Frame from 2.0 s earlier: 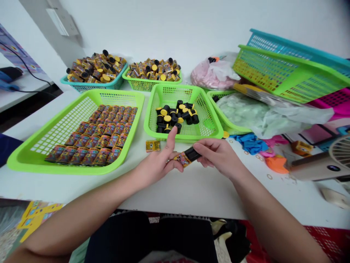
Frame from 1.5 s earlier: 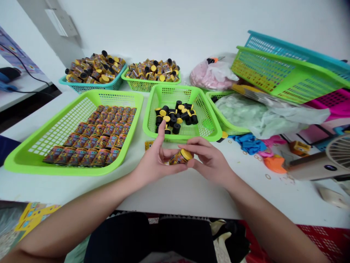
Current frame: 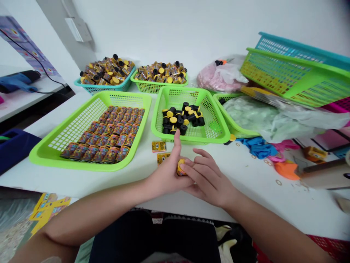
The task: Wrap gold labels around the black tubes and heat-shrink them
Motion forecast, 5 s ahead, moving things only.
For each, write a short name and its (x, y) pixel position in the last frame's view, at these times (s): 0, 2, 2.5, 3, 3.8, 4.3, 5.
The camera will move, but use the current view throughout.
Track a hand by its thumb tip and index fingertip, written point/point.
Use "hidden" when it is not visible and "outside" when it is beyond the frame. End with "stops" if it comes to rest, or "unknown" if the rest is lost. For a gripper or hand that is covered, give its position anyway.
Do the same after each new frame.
black tube with yellow cap: hidden hidden hidden (203, 131) (199, 141) (201, 141) (194, 148)
gold printed label sleeve: (163, 158) (163, 158) (163, 158) (166, 159) (173, 162) (180, 151) (181, 151)

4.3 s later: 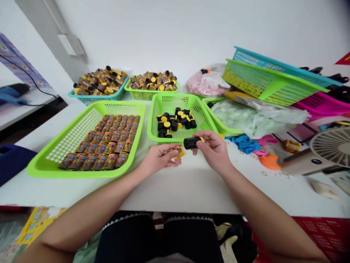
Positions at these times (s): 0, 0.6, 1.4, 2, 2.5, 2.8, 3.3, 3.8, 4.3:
black tube with yellow cap: (193, 142) (188, 149) (191, 147) (189, 153) (181, 154) (177, 157) (186, 157) (175, 152) (172, 159)
gold printed label sleeve: (176, 153) (177, 153) (174, 152) (177, 158) (172, 156) (173, 160) (177, 159) (174, 155) (171, 163)
left hand: (182, 152)/(182, 147) (178, 154)/(180, 145) (179, 149)/(179, 147) (178, 154)/(182, 147) (183, 164)/(164, 125) (184, 165)/(169, 127) (186, 168)/(174, 132) (182, 155)/(152, 127) (186, 167)/(163, 129)
right hand: (196, 143)/(196, 136) (190, 146)/(188, 143) (195, 143)/(191, 139) (190, 147)/(187, 146) (184, 158)/(182, 147) (178, 158)/(181, 155) (184, 148)/(190, 156) (177, 166)/(179, 145) (170, 172)/(167, 161)

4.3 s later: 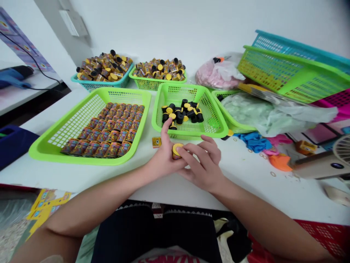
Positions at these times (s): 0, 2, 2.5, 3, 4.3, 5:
black tube with yellow cap: hidden (207, 112) (215, 120) (212, 124) (186, 145) (189, 148)
gold printed label sleeve: hidden (166, 155) (168, 154) (187, 160) (182, 146) (192, 150)
right hand: (174, 164)/(173, 152) (203, 114)/(202, 101) (213, 121)/(214, 108) (211, 126)/(211, 112) (195, 148)/(184, 136) (184, 157)/(189, 139)

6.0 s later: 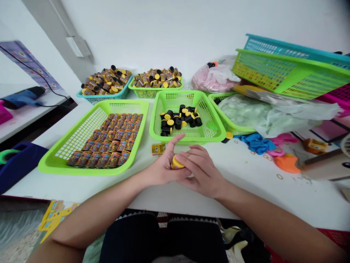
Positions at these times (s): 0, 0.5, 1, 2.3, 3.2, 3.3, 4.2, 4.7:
black tube with yellow cap: (177, 162) (171, 157) hidden hidden hidden hidden hidden hidden
gold printed label sleeve: (176, 165) (166, 160) hidden hidden hidden hidden hidden hidden
black tube with yellow cap: hidden hidden hidden (208, 126) (195, 151) (195, 151) (181, 156) (187, 162)
gold printed label sleeve: hidden hidden (168, 161) (174, 166) (185, 158) (186, 157) (174, 156) (183, 162)
left hand: (193, 174)/(186, 135) (180, 161)/(173, 138) (124, 112)/(122, 111) (171, 168)/(183, 161) (186, 160)/(181, 168) (185, 158)/(180, 167) (184, 163)/(183, 152) (187, 170)/(188, 147)
right hand: (179, 174)/(177, 159) (174, 167)/(173, 155) (163, 134)/(165, 130) (209, 133)/(212, 121) (200, 148)/(194, 141) (198, 150)/(192, 143) (183, 164)/(184, 153) (189, 164)/(183, 158)

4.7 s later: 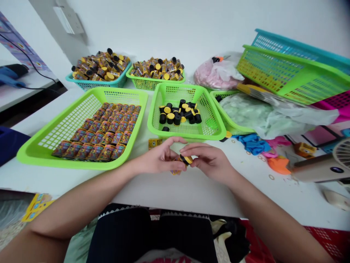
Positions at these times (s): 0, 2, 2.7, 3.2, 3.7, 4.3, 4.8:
black tube with yellow cap: (185, 159) (171, 172) hidden hidden hidden hidden hidden
gold printed label sleeve: (180, 159) (170, 172) hidden hidden hidden hidden hidden
black tube with yellow cap: hidden hidden hidden (197, 124) (223, 128) (213, 131) (199, 144)
gold printed label sleeve: hidden hidden (161, 157) (161, 157) (163, 155) (188, 152) (181, 150)
left hand: (186, 168)/(187, 143) (187, 190)/(195, 144) (113, 105)/(108, 101) (120, 109)/(119, 105) (160, 165)/(175, 159) (197, 158)/(194, 153) (181, 144)/(186, 143)
right hand: (188, 161)/(182, 155) (170, 181)/(163, 180) (163, 132)/(166, 132) (197, 126)/(188, 109) (234, 132)/(222, 120) (224, 131)/(214, 124) (206, 137)/(199, 137)

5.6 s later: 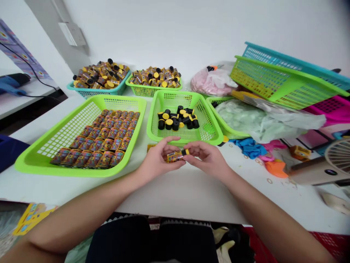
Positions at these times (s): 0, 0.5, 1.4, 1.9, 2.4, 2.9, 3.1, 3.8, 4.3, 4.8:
black tube with yellow cap: (180, 154) (174, 149) hidden hidden hidden hidden hidden hidden hidden hidden
black tube with yellow cap: hidden hidden hidden (204, 128) (202, 134) (203, 132) (199, 137) (198, 139) (186, 151) (183, 155)
gold printed label sleeve: hidden hidden (162, 162) (162, 162) (160, 160) (182, 158) (181, 157) (177, 152) (177, 153) (174, 156)
left hand: (186, 164)/(180, 140) (184, 157)/(165, 124) (106, 110)/(102, 105) (105, 120)/(104, 119) (161, 171)/(171, 163) (188, 160)/(192, 159) (185, 152)/(184, 141) (173, 153)/(175, 135) (181, 158)/(174, 133) (183, 163)/(178, 144)
right hand: (184, 159)/(182, 149) (176, 173)/(175, 148) (169, 128)/(165, 124) (201, 133)/(205, 120) (201, 139)/(204, 130) (203, 138)/(207, 123) (204, 140)/(201, 128) (206, 137)/(196, 132) (190, 155)/(185, 142) (188, 161)/(182, 151)

